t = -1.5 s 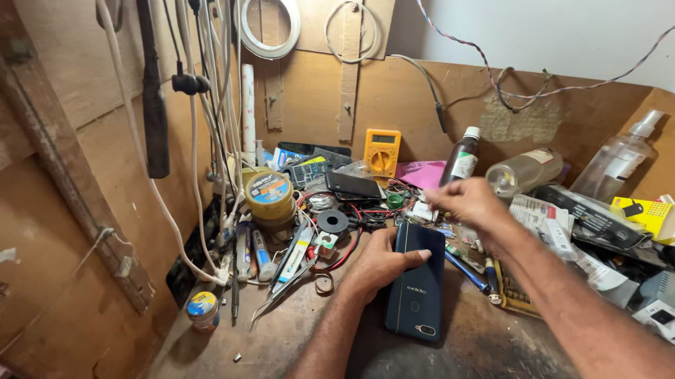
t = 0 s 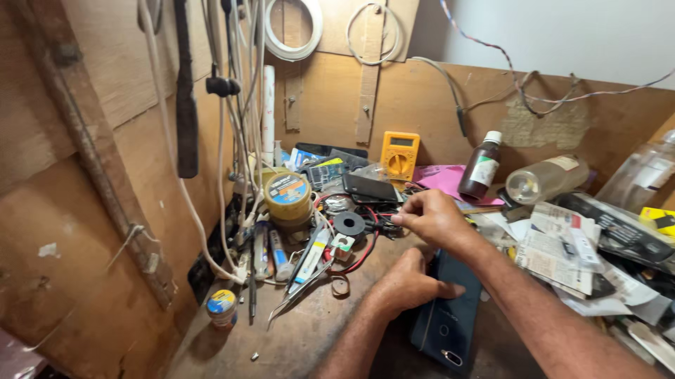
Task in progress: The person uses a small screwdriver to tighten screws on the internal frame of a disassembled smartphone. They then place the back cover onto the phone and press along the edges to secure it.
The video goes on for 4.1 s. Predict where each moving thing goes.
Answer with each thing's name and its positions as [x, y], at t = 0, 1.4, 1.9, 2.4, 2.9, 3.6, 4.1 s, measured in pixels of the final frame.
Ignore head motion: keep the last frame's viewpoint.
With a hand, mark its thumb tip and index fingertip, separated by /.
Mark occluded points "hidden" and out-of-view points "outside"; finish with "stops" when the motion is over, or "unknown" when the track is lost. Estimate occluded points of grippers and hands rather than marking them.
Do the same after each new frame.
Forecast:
blue Oppo smartphone: [449, 314] [451, 316] [452, 313] [437, 266] [432, 264] [423, 278] [410, 258]
thin rubber band: hidden hidden hidden hidden hidden [446, 222] [432, 234]
left hand: [460, 294]/[451, 267] [462, 296]/[446, 248] [461, 295]/[445, 265] [433, 248]/[432, 237] [430, 245]/[429, 232] [433, 260]/[433, 244] [409, 232]/[404, 223]
right hand: [395, 220]/[403, 222] [387, 230]/[395, 226] [393, 218]/[400, 212] [471, 200]/[460, 205] [447, 244]/[437, 244] [452, 224]/[446, 225] [441, 249]/[449, 254]

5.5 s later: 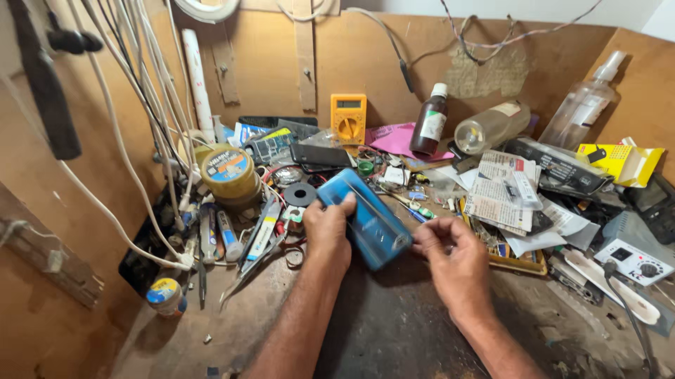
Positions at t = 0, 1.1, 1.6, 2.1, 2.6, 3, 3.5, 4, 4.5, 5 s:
blue Oppo smartphone: [366, 220] [385, 248] [385, 252] [376, 219] [375, 227] [384, 233] [386, 236] [378, 229] [368, 219] [367, 215]
thin rubber band: [377, 215] [398, 243] [398, 249] [387, 210] [395, 223] hidden hidden hidden [380, 209] [379, 211]
left hand: [353, 196]/[347, 190] [392, 221]/[393, 209] [391, 227]/[393, 212] [360, 197]/[357, 185] [362, 197]/[358, 189] [376, 200]/[374, 188] [381, 202]/[379, 188] [368, 197]/[365, 188] [346, 192]/[339, 185] [342, 191]/[338, 185]
right hand: [420, 231]/[420, 229] [408, 188]/[407, 188] [412, 196]/[411, 199] [425, 220]/[421, 211] [418, 239]/[413, 233] [420, 216]/[418, 211] [409, 206]/[412, 211] [407, 217]/[412, 226] [405, 249]/[418, 247] [411, 249]/[424, 246]

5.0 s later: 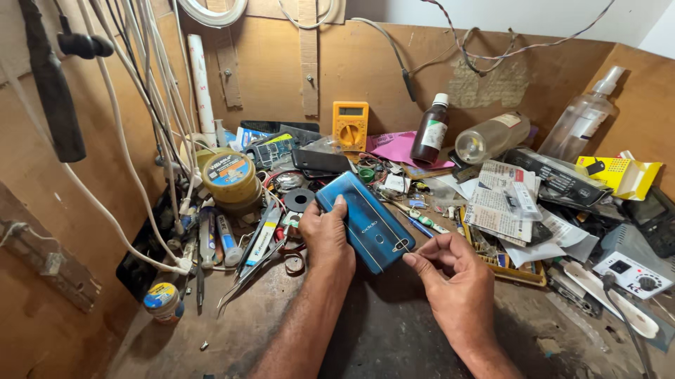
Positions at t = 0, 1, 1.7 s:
left hand: [342, 197]/[338, 192] [342, 191]/[354, 191] [348, 189]/[345, 196]
right hand: [410, 257]/[423, 255] [405, 262]/[409, 250] [392, 251]/[402, 237]

